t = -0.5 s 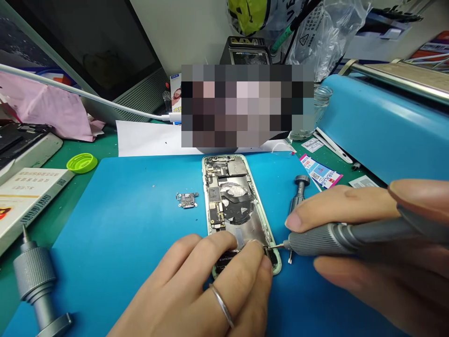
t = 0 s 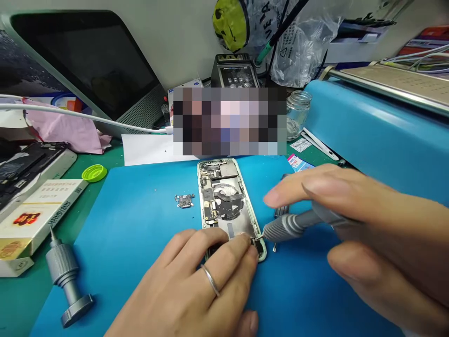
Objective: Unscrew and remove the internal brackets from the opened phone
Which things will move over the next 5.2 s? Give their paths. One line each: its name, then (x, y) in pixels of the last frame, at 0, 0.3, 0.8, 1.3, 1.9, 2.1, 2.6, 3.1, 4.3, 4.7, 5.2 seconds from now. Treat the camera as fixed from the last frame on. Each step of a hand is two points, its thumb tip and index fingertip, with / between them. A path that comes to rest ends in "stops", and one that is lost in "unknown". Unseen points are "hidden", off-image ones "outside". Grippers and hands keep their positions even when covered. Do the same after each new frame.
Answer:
light silver precision screwdriver: (300, 222) (296, 225) (289, 229) (284, 225) (284, 229) (285, 241) (290, 236) (343, 196) (258, 187) (255, 185) (258, 169)
small metal phone bracket: (184, 200) (184, 200) (184, 200) (184, 200) (184, 200) (184, 200) (184, 200) (184, 200) hidden (182, 214) (181, 218)
left hand: (256, 291)/(259, 251) (256, 292)/(261, 253) (263, 294)/(266, 249) (256, 308)/(270, 255) (257, 309)/(269, 252) (256, 312)/(270, 254) (255, 313)/(269, 253) outside/(258, 275) (208, 254)/(196, 259) (185, 202)/(183, 184) (193, 204)/(187, 193)

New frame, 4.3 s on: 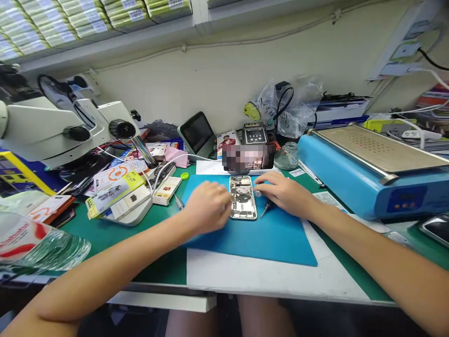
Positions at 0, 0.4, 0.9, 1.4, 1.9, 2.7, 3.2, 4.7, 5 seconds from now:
small metal phone bracket: hidden (223, 192) (222, 194) (235, 189) (237, 188) (241, 185) (241, 189) (234, 201) (233, 201)
left hand: (231, 203)/(227, 207) (223, 193)/(223, 185) (226, 194)/(223, 190) (240, 191)/(234, 190) (242, 192)/(239, 190) (245, 192)/(250, 179) (244, 193)/(245, 189) (235, 201)/(230, 205) (233, 203)/(230, 204)
right hand: (260, 189)/(253, 192) (261, 190)/(255, 195) (260, 191)/(253, 195) (250, 195)/(245, 187) (242, 188)/(237, 188) (244, 182)/(250, 185) (244, 182)/(247, 189) (237, 198)/(240, 205) (237, 202)/(233, 201)

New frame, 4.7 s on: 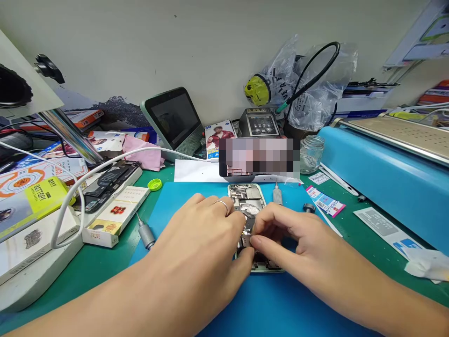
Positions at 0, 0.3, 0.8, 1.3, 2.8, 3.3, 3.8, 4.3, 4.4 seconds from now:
left hand: (246, 237)/(237, 246) (241, 237)/(235, 240) (245, 235)/(235, 248) (243, 239)/(234, 245) (232, 230)/(222, 250) (229, 224)/(221, 245) (228, 222)/(219, 243) (229, 223)/(228, 243) (230, 223)/(226, 242)
right hand: (250, 232)/(257, 246) (250, 241)/(242, 238) (252, 240)/(242, 244) (253, 242)/(240, 245) (251, 246)/(238, 247) (250, 241)/(236, 245) (248, 244)/(236, 247) stops

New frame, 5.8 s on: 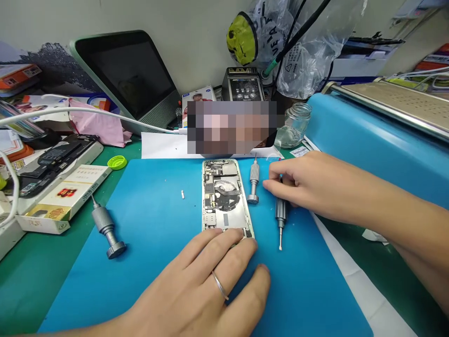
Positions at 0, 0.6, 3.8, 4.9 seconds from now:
dark gray precision screwdriver: (281, 210) (295, 207) hidden hidden
gray precision screwdriver with wide cap: (106, 226) (106, 226) (106, 226) (197, 178)
left hand: (262, 314)/(268, 269) (274, 324)/(265, 262) outside unknown
right hand: (264, 183)/(288, 195) (279, 180)/(269, 163) (206, 212)/(187, 205) (198, 184)/(167, 141)

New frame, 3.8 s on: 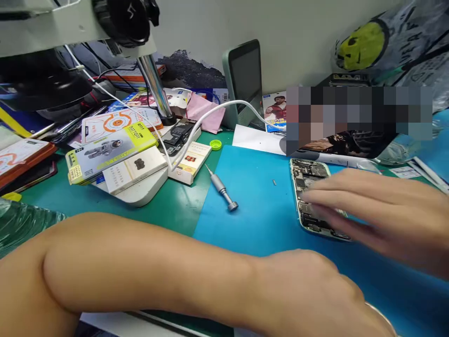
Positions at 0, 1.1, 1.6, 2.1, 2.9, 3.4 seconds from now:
gray precision screwdriver with wide cap: (221, 188) (331, 174) (335, 176) (367, 169) outside outside
right hand: (319, 205)/(298, 195) (320, 180)/(347, 141) (321, 178)/(334, 142) (354, 161)/(391, 121) (413, 212)/outside unknown

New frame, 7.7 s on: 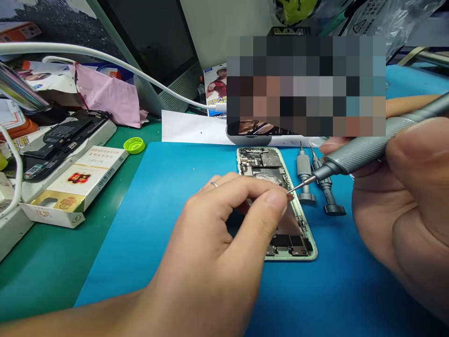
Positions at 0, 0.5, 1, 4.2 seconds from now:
gray precision screwdriver with wide cap: hidden hidden (405, 127) (346, 174)
left hand: (280, 186)/(314, 220) (282, 189)/(312, 221) (278, 186)/(309, 221) (345, 324)/outside

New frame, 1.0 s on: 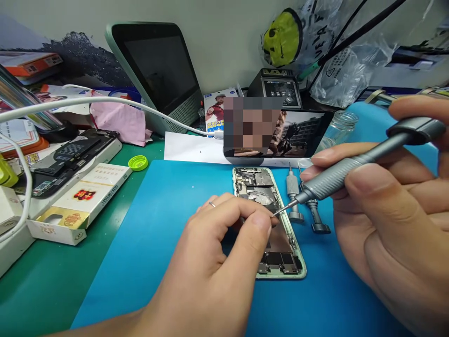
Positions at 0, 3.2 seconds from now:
gray precision screwdriver with wide cap: (354, 167) (310, 205)
left hand: (266, 208)/(291, 240) outside
right hand: (334, 166)/(384, 104) (289, 215)/(323, 149)

